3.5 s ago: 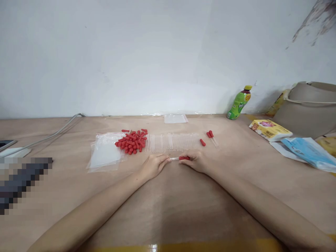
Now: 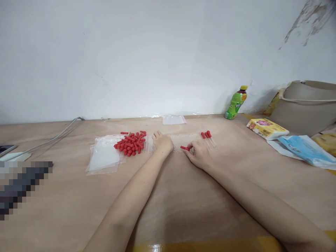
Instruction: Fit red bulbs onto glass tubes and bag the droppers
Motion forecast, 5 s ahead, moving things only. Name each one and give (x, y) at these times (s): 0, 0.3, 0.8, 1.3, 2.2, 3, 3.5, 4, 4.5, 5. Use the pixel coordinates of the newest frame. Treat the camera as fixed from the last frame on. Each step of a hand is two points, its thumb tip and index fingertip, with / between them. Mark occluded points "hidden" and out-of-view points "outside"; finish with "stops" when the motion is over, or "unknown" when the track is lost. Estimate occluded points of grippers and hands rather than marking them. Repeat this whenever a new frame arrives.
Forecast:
red rubber bulb: (185, 148) (185, 147) (182, 154) (182, 155) (183, 158) (184, 155) (183, 158) (182, 155) (209, 122) (206, 130)
clear glass tube: hidden (172, 145) (172, 155) (173, 157) (174, 160) (173, 157) (172, 160) (172, 158) hidden hidden
left hand: (169, 141)/(164, 140) (167, 147)/(167, 147) (163, 158)/(169, 154) (164, 160)/(171, 156) (163, 162)/(173, 157) (166, 159)/(169, 156) (167, 162)/(169, 160) (168, 160)/(170, 159) (169, 161)/(172, 156) (169, 161)/(172, 159)
right hand: (186, 149)/(187, 149) (185, 150)/(182, 147) (183, 157)/(180, 156) (182, 159)/(178, 158) (183, 160)/(178, 161) (183, 158)/(180, 155) (180, 161)/(178, 160) (179, 159)/(177, 155) (205, 126)/(205, 124) (204, 132)/(205, 129)

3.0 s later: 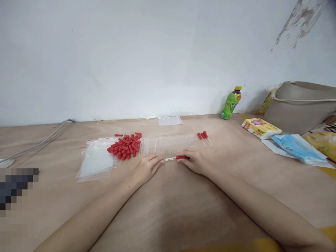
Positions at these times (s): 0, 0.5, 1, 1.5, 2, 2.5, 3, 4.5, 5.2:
red rubber bulb: (181, 157) (180, 161) (178, 157) (206, 123) (203, 131) hidden hidden hidden hidden
red rubber bulb: (119, 135) (119, 135) (119, 135) (119, 135) (119, 135) (119, 135) (118, 132) (162, 160) (165, 167)
clear glass tube: hidden hidden hidden hidden hidden hidden (191, 143) (171, 160) (174, 165)
left hand: (163, 161)/(165, 158) (164, 164)/(166, 163) (164, 163)/(166, 162) (166, 164)/(168, 158) (165, 164)/(169, 161) (165, 164)/(169, 162) (122, 132)/(123, 131) (164, 161)/(166, 161) (167, 167)/(169, 168)
right hand: (180, 160)/(176, 157) (177, 163)/(174, 162) (176, 161)/(174, 157) (201, 126)/(202, 124) (201, 132)/(201, 129) (195, 141)/(197, 143) (190, 145)/(191, 148) (179, 163)/(177, 164) (179, 164)/(177, 167)

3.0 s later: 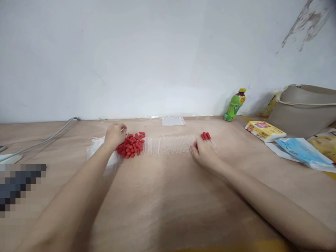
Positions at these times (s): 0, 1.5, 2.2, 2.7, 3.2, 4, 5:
red rubber bulb: (123, 131) (166, 160) (169, 166) (167, 163) (168, 166) (168, 167) (207, 133)
clear glass tube: (195, 143) (174, 160) (177, 165) (177, 163) (177, 165) (175, 166) (211, 140)
left hand: (127, 131)/(128, 130) (168, 161)/(170, 161) (170, 166)/(172, 168) (170, 166)/(172, 162) (171, 169)/(173, 167) (171, 169)/(173, 168) (169, 166)/(172, 159)
right hand: (193, 146)/(194, 149) (182, 163)/(181, 164) (182, 164)/(180, 167) (182, 164)/(180, 165) (181, 166)/(178, 168) (177, 166)/(177, 170) (210, 138)/(211, 139)

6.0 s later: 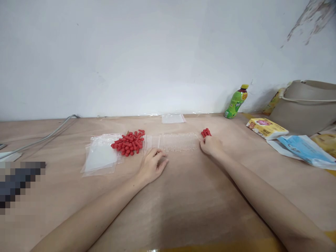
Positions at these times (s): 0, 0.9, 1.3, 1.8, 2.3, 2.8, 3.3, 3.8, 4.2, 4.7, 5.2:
red rubber bulb: (141, 131) (144, 122) (165, 154) (165, 156) (166, 157) (169, 161) (166, 160) (168, 162) (167, 161) (200, 131) (200, 133)
clear glass tube: hidden (180, 146) (179, 148) (175, 155) (175, 156) (176, 160) (176, 159) (176, 162) (175, 160) (204, 138) (204, 140)
left hand: (166, 159)/(166, 156) (144, 126)/(146, 124) (165, 155)/(165, 152) (167, 159)/(164, 157) (169, 159)/(171, 158) (170, 162)/(173, 161) (169, 162)/(171, 160) (170, 165)/(172, 163) (169, 163)/(171, 160) (167, 162)/(170, 158) (167, 163)/(169, 162)
right hand: (202, 141)/(203, 144) (186, 150)/(183, 147) (186, 152)/(182, 150) (182, 158)/(177, 155) (181, 159)/(175, 155) (183, 159)/(176, 157) (182, 159)/(180, 160) (179, 161)/(180, 164) (179, 161)/(178, 162) (203, 137)/(206, 143) (201, 139)/(205, 144)

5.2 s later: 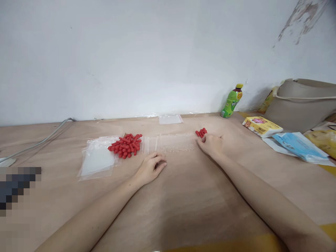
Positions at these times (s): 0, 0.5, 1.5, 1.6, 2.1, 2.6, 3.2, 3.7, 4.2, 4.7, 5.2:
red rubber bulb: hidden hidden (139, 137) (139, 136) (155, 144) (166, 153) (165, 154) (166, 158) (166, 158) (167, 159) (165, 162)
clear glass tube: hidden (192, 142) (176, 148) (177, 149) (176, 149) (175, 151) (175, 155) (175, 157) (175, 157) (175, 157) (174, 161)
left hand: (165, 164)/(167, 163) (165, 163)/(168, 163) (141, 140)/(142, 139) (141, 140)/(142, 141) (155, 146)/(158, 143) (167, 156)/(164, 155) (167, 157)/(169, 156) (168, 160)/(170, 160) (169, 160)/(170, 160) (168, 159)/(170, 161) (169, 163)/(171, 162)
right hand: (199, 139)/(203, 143) (193, 141)/(195, 148) (186, 151)/(181, 149) (186, 151)/(182, 150) (187, 151)/(180, 148) (182, 152)/(179, 151) (180, 159)/(176, 157) (180, 158)/(177, 158) (180, 157)/(176, 158) (181, 157)/(177, 158) (179, 160)/(181, 166)

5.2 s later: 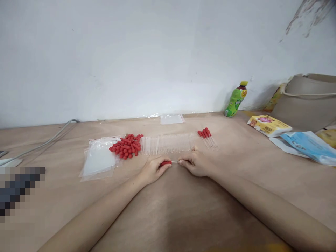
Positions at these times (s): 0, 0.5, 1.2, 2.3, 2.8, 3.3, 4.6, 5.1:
red rubber bulb: (166, 162) (165, 158) (165, 160) (164, 159) (202, 127) (202, 131) hidden hidden
clear glass tube: (176, 162) (175, 157) (175, 160) (174, 159) (206, 134) (206, 139) hidden hidden
red rubber bulb: hidden hidden hidden hidden hidden hidden (140, 137) (146, 142)
left hand: (170, 164)/(172, 163) (168, 161)/(170, 157) (169, 163)/(170, 161) (169, 162)/(170, 159) (167, 162)/(168, 148) (167, 162)/(169, 151) (141, 148)/(141, 150) (147, 144)/(148, 145)
right hand: (180, 161)/(182, 167) (181, 157)/(180, 158) (180, 158)/(179, 161) (178, 158)/(182, 164) (206, 133)/(208, 138) (205, 137)/(209, 140) (186, 152)/(188, 153) (185, 152)/(187, 153)

